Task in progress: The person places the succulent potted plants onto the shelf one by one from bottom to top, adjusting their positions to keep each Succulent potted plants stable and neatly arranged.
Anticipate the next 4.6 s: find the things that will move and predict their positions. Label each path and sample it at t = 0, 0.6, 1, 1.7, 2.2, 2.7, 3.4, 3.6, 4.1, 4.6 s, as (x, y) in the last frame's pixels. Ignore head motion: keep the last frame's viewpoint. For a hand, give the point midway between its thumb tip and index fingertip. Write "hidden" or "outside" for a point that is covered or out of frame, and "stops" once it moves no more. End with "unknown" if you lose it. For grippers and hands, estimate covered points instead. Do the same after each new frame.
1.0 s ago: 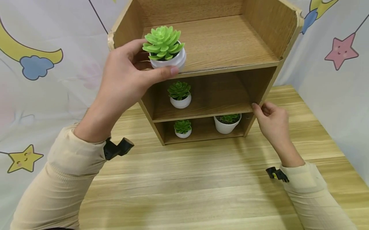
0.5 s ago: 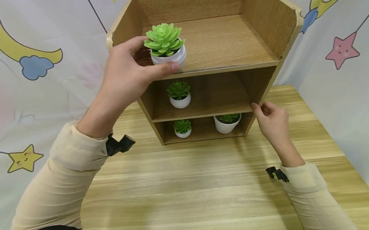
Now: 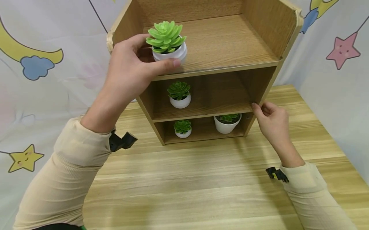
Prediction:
bright green succulent in white pot: (168, 45) (170, 42) (174, 40) (172, 40) (172, 41) (171, 41) (172, 42) (172, 41) (172, 42) hidden
left hand: (171, 55) (173, 52) (177, 49) (175, 49) stops

